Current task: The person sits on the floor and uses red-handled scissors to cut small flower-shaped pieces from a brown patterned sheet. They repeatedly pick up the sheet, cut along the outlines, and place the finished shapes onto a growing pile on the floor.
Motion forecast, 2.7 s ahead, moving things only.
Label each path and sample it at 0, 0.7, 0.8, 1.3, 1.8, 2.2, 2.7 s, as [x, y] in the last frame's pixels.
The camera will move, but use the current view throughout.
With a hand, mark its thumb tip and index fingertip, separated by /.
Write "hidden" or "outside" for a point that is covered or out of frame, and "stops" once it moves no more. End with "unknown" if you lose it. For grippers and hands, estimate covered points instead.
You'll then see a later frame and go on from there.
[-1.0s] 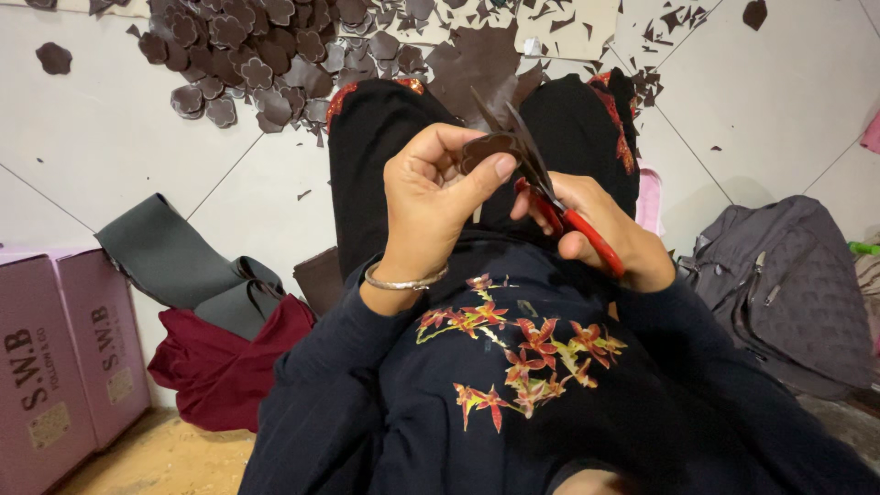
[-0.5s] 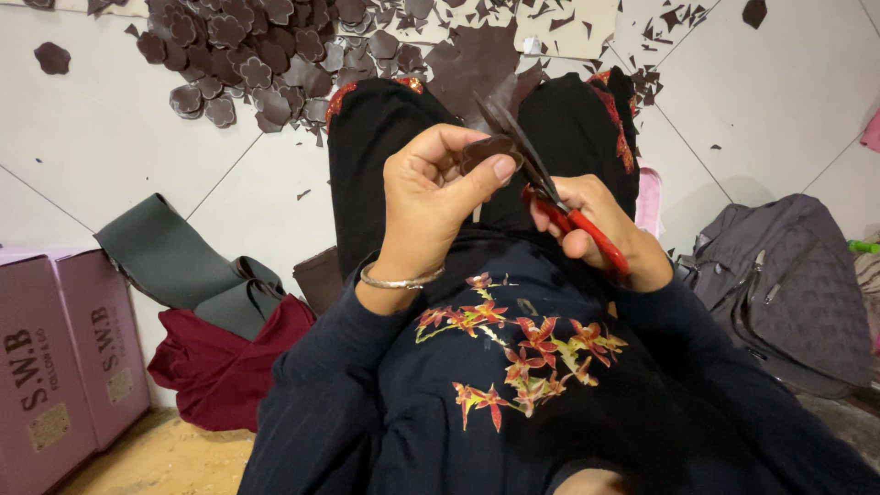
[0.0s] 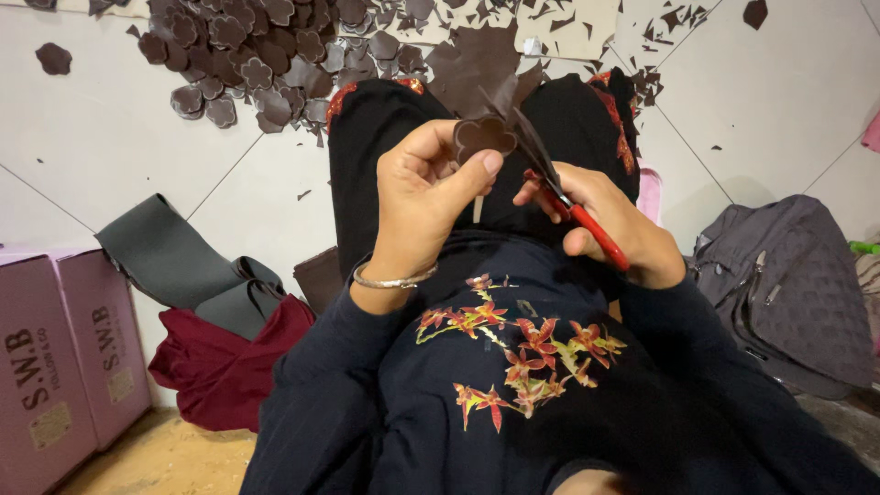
left hand: [492, 158]/[487, 140] [496, 160]/[491, 148] [496, 160]/[491, 148] [489, 162]/[489, 150] [484, 168]/[486, 159] [485, 167]/[484, 157] [486, 152]/[479, 136]
right hand: [579, 246]/[525, 194] [583, 245]/[542, 222] [584, 245]/[545, 224] [586, 241]/[540, 207] [586, 246]/[543, 219] [587, 243]/[544, 219] [586, 246]/[553, 227]

